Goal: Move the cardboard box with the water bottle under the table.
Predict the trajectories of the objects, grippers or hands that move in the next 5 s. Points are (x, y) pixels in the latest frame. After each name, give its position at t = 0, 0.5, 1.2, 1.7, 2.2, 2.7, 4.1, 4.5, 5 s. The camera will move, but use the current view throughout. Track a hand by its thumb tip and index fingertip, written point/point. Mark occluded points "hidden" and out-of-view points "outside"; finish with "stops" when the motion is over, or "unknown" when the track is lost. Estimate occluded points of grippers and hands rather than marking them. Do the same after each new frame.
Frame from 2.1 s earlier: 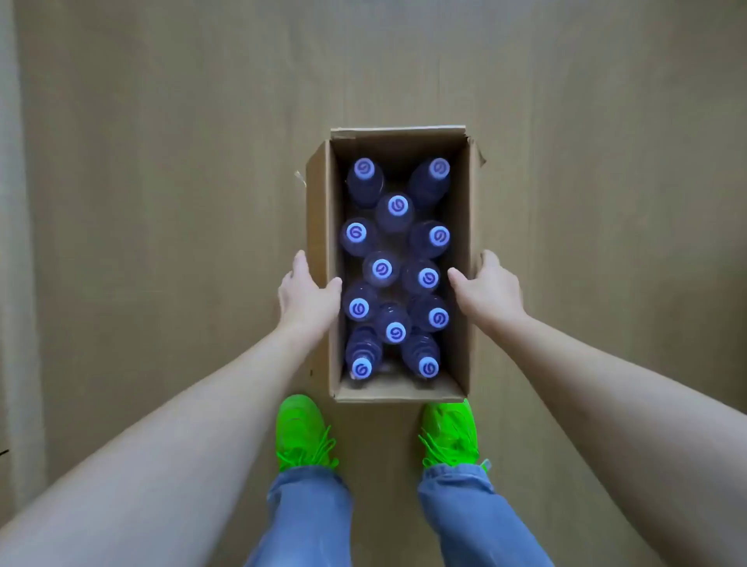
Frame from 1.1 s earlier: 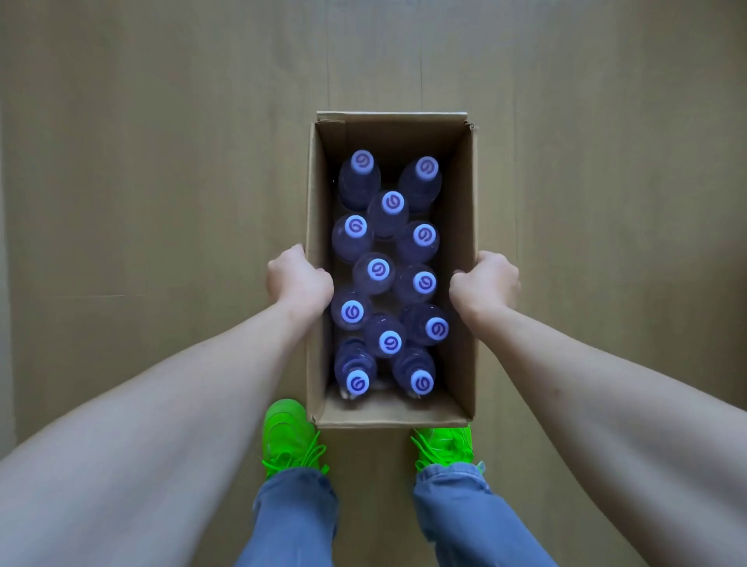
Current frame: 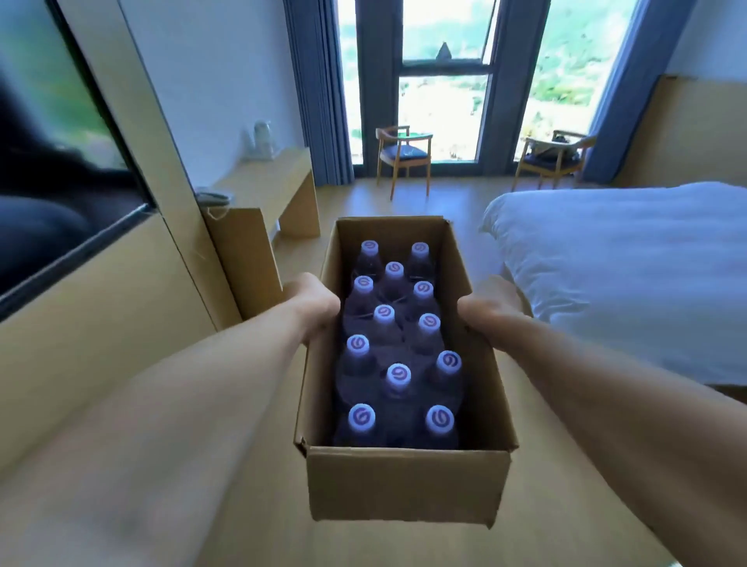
open cardboard box: (399, 368) (409, 223) (384, 136) (399, 120) (390, 106) (389, 96) (370, 102) (360, 127) (348, 160)
clear water bottle with pale cap: (361, 433) (359, 203) (356, 117) (383, 102) (375, 92) (376, 84) (364, 100) (361, 129) (360, 163)
clear water bottle with pale cap: (438, 434) (455, 203) (403, 124) (415, 106) (401, 97) (399, 88) (378, 103) (370, 130) (364, 162)
clear water bottle with pale cap: (357, 372) (353, 188) (355, 113) (380, 100) (374, 90) (375, 81) (361, 97) (353, 127) (347, 164)
clear water bottle with pale cap: (397, 400) (402, 198) (379, 120) (397, 104) (388, 95) (387, 86) (369, 101) (362, 129) (355, 163)
left hand: (325, 304)/(325, 303) (324, 161)/(316, 152) (341, 104)/(337, 97) (365, 95)/(362, 92) (365, 86)/(363, 83) (367, 77)/(366, 73) (352, 93)/(351, 90) (342, 124)/(340, 124) (335, 164)/(332, 163)
right hand: (470, 309)/(473, 307) (476, 133)/(478, 132) (420, 97)/(422, 93) (425, 83)/(425, 81) (413, 79)/(412, 79) (406, 75)/(407, 72) (380, 89)/(380, 88) (365, 117)/(363, 117) (345, 154)/(344, 154)

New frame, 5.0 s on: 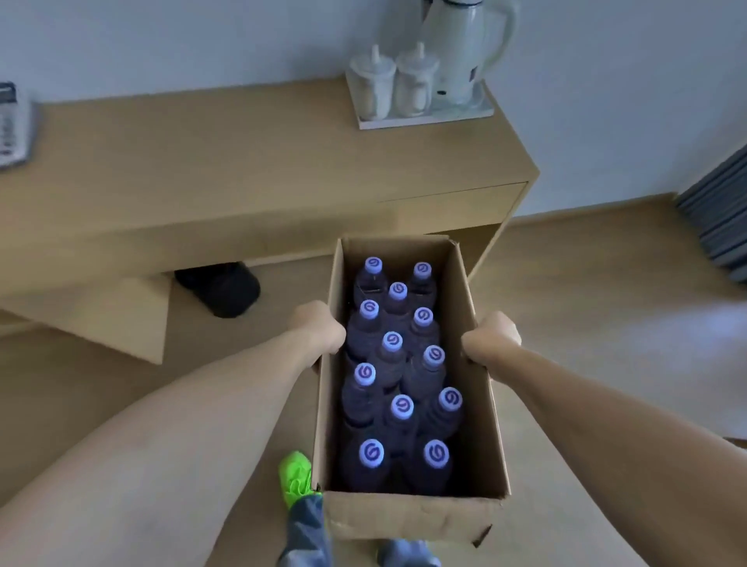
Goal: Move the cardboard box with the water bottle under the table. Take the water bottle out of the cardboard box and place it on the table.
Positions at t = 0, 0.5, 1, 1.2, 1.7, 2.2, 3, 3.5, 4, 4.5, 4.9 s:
open cardboard box: (409, 386) (275, 361) (278, 360) (284, 362) (291, 363) (295, 365) (287, 363) stops
clear water bottle with pale cap: (368, 464) (279, 450) (294, 432) (298, 426) (300, 418) (300, 422) (302, 417) (302, 417) (304, 419) (306, 422) (308, 426)
clear water bottle with pale cap: (432, 465) (337, 454) (338, 430) (337, 423) (334, 418) (339, 422) (332, 420) (332, 420) (332, 420) (328, 417) (327, 416)
clear water bottle with pale cap: (362, 395) (281, 408) (286, 406) (289, 402) (294, 397) stops
clear water bottle with pale cap: (398, 426) (308, 424) (310, 411) (310, 407) stops
left hand: (332, 344)/(327, 332) (246, 373)/(247, 367) (253, 386)/(252, 382) (258, 385)/(257, 382) (268, 380)/(267, 376) (273, 384)/(271, 378) (295, 400)/(291, 392) (307, 418)/(301, 410) (312, 414)/(296, 406) (310, 432)/(305, 419) (316, 435)/(310, 416)
right hand: (470, 348)/(471, 342) (354, 360)/(359, 356) (335, 356)/(338, 353) (333, 356)/(336, 352) (339, 359)/(339, 357) (341, 366)/(342, 363) (324, 403)/(328, 393) (324, 426)/(333, 411) (324, 431)/(333, 411) (330, 427)/(330, 409) (318, 425)/(329, 404)

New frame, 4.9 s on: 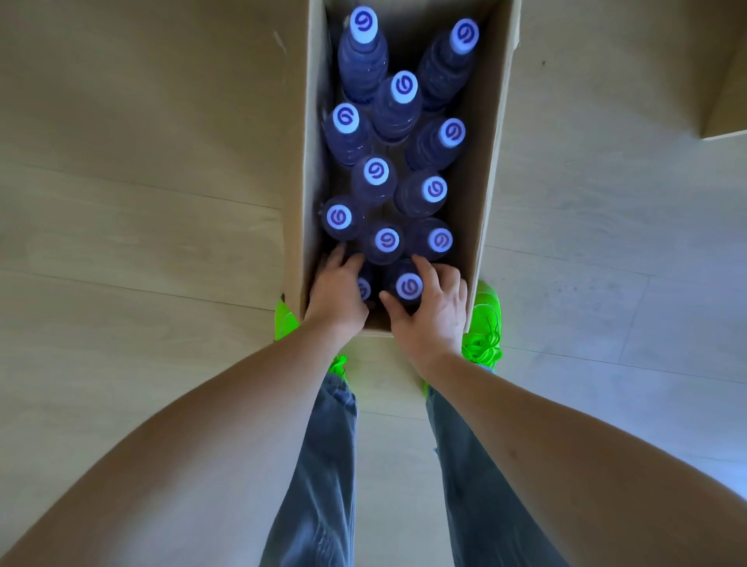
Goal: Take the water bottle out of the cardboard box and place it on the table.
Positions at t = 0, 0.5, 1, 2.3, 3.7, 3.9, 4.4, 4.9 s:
clear water bottle with pale cap: (405, 284) (417, 275) hidden hidden hidden hidden hidden hidden
left hand: (370, 303)/(365, 259) (385, 281)/(356, 273) unknown
right hand: (383, 295)/(417, 259) (388, 278)/(423, 250) unknown

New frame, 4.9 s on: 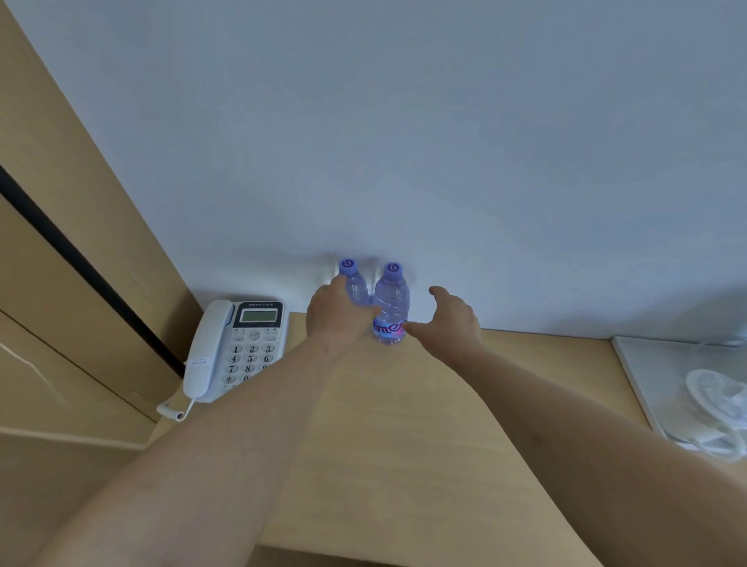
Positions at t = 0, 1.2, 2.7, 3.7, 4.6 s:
left hand: (374, 304)/(355, 294) outside outside outside outside
right hand: (407, 323)/(434, 288) outside outside outside outside

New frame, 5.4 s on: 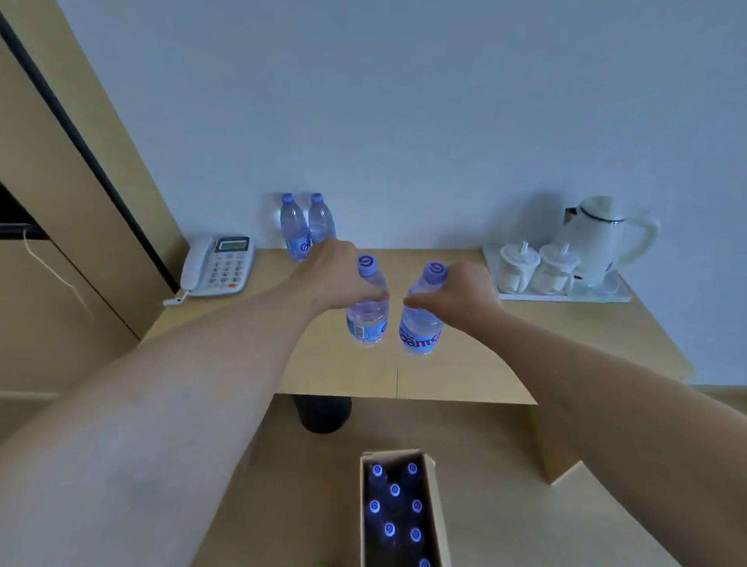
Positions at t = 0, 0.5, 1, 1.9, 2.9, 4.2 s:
clear water bottle with pale cap: (368, 303) (325, 224) (329, 210) (341, 213) (332, 216) (332, 216)
clear water bottle with pale cap: (424, 312) (376, 233) (360, 214) stops
left hand: (380, 285)/(348, 284) (329, 209)/(313, 208) (337, 206)/(320, 208) (348, 209)/(335, 205) (296, 201)/(286, 201) (294, 203)/(292, 198)
right hand: (411, 300)/(445, 298) (367, 225)/(395, 221) (357, 213)/(375, 212) (361, 216)/(376, 213) (313, 198)/(316, 189) (310, 200)/(318, 194)

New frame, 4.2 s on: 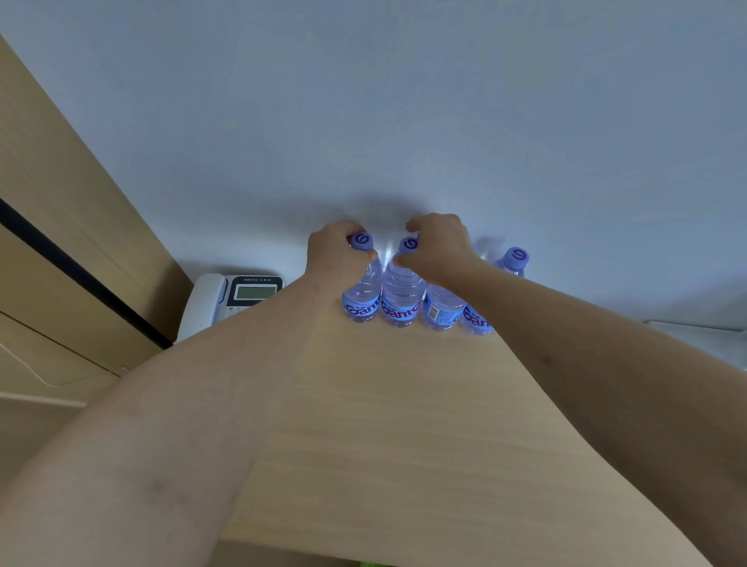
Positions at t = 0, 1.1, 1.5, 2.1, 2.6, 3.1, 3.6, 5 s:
left hand: (370, 251)/(366, 239) (397, 229)/(395, 215) (417, 249)/(419, 243) (409, 252)/(417, 245) (407, 251)/(415, 245) (404, 252)/(415, 246) (409, 249)/(415, 243) (462, 261)/(460, 247)
right hand: (404, 254)/(413, 238) (447, 237)/(465, 248) (464, 253)/(452, 250) (443, 257)/(467, 257) (465, 259)/(452, 247) (448, 263)/(463, 262) (447, 258)/(464, 253) (499, 261)/(519, 267)

